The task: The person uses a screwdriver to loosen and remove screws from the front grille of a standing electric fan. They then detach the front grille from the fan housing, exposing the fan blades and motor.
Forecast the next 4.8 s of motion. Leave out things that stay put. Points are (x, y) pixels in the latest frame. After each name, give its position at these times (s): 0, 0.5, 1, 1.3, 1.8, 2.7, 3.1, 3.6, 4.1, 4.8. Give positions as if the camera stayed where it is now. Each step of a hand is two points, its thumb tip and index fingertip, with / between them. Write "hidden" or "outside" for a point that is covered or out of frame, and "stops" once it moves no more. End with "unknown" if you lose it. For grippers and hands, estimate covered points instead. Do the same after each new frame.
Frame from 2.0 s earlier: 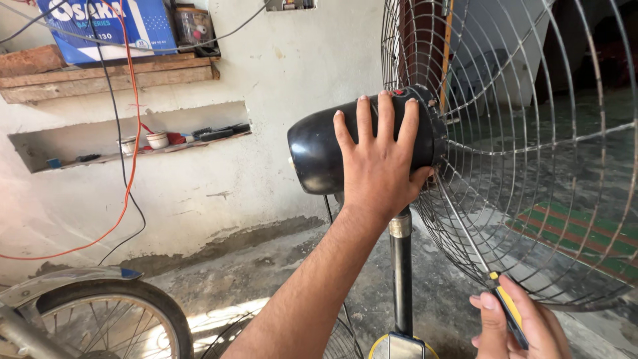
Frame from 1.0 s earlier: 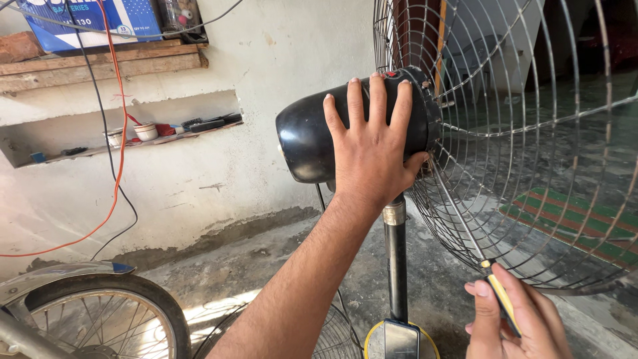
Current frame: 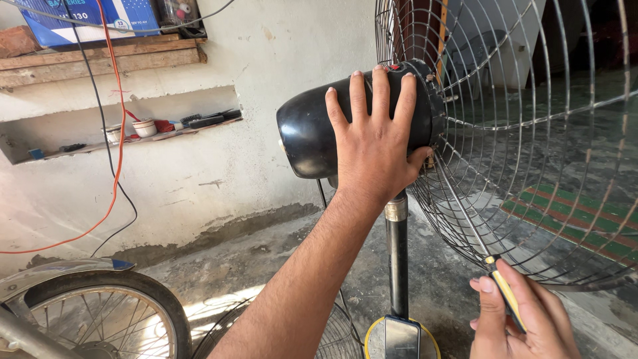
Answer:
right hand: (489, 283)/(501, 266) (492, 279)/(504, 262) (492, 276)/(504, 265) (492, 281)/(508, 265) (487, 275)/(504, 265) (484, 275)/(500, 262) (482, 276)/(499, 262) (486, 278)/(511, 264) (487, 275)/(507, 259) (503, 274)/(524, 257)

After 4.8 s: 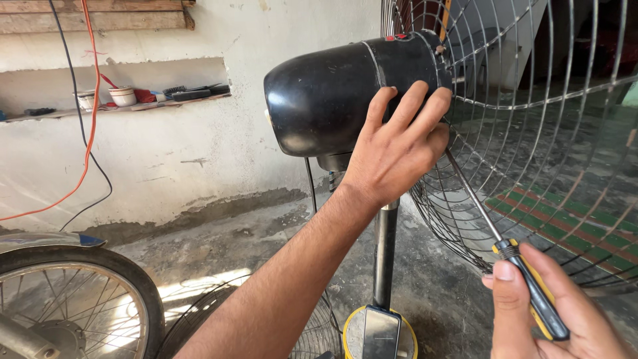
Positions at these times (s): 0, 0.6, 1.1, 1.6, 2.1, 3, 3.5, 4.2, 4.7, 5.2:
yellow and black screwdriver: (499, 240) (505, 240) (500, 240) (505, 244) (501, 243) (494, 245) (488, 250) (540, 211) (606, 186) (610, 99)
left hand: (430, 137)/(424, 137) (432, 139)/(427, 137) (431, 137)/(430, 128) (433, 138)/(427, 138) (430, 135)/(427, 131) (420, 138)/(429, 62) (424, 136)/(432, 60) (436, 65)/(428, 18) (447, 5)/outside outside
right hand: (505, 269)/(527, 251) (509, 275)/(532, 250) (506, 276)/(527, 250) (513, 279)/(536, 261) (506, 272)/(529, 253) (498, 278)/(518, 258) (497, 283)/(508, 259) (559, 251)/(591, 228) (617, 207)/(626, 184) outside

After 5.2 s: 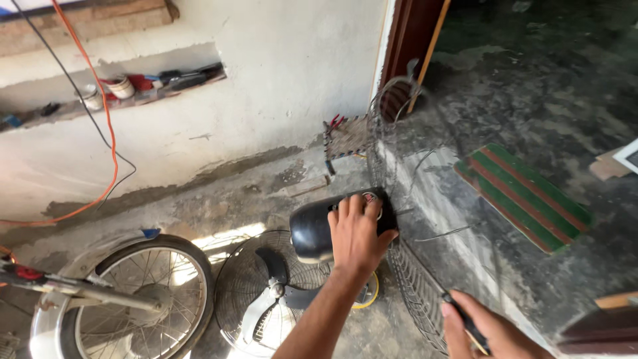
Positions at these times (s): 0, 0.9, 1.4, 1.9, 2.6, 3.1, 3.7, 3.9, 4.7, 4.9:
yellow and black screwdriver: (445, 293) (446, 332) (465, 343) (473, 358) (472, 330) (455, 304) (462, 302) (471, 306) (466, 319) (464, 324)
left hand: (393, 236)/(377, 207) (406, 266)/(407, 275) (413, 277)/(412, 289) (419, 282)/(416, 295) (416, 287)/(411, 296) (416, 282)/(411, 288) stops
right hand: (448, 311)/(459, 297) (443, 345)/(451, 330) (474, 350)/(481, 351) outside (470, 330)/(484, 337) (457, 320)/(473, 318) (464, 327)/(486, 308) (472, 320)/(489, 320) (467, 334)/(489, 355) (467, 334)/outside

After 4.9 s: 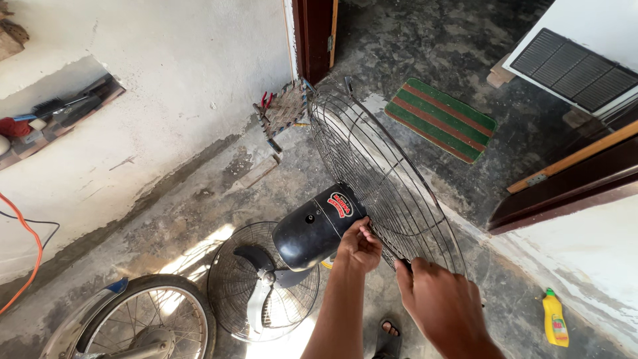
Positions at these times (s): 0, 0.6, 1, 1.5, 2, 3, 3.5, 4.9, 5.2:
yellow and black screwdriver: (399, 260) (404, 256) (405, 258) (405, 255) (403, 259) (396, 257) (395, 255) (401, 247) (400, 246)
right hand: (401, 269)/(420, 287) (409, 269)/(417, 258) (407, 270)/(419, 261) (406, 269)/(418, 256) (404, 273)/(415, 261) (396, 270)/(405, 259) (399, 272)/(401, 259) (408, 270)/(404, 254) (411, 271)/(403, 251)

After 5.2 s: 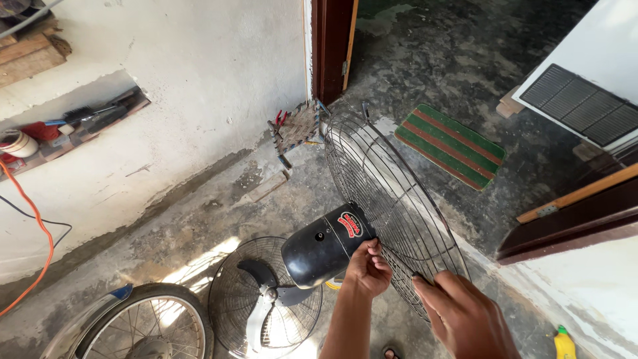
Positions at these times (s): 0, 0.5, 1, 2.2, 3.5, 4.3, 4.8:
right hand: (426, 302)/(418, 280) (418, 293)/(417, 274) (425, 303)/(418, 273) (425, 298)/(417, 275) (433, 298)/(417, 273) (414, 295)/(422, 281) (428, 300)/(418, 280)

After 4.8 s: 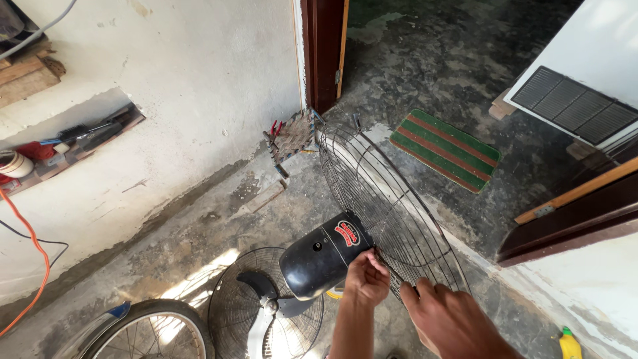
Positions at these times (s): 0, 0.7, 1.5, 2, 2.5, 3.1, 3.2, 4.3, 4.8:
yellow and black screwdriver: (403, 283) (406, 281) (409, 282) (405, 282) (414, 292) (405, 285) (413, 295) (404, 284) (406, 276)
right hand: (427, 311)/(416, 290) (433, 305)/(425, 293) (433, 298)/(427, 290) (428, 311)/(423, 292) (421, 309)/(432, 311) (426, 305)/(420, 288) (422, 306)/(417, 287) (427, 312)/(419, 290) (431, 301)/(423, 289)

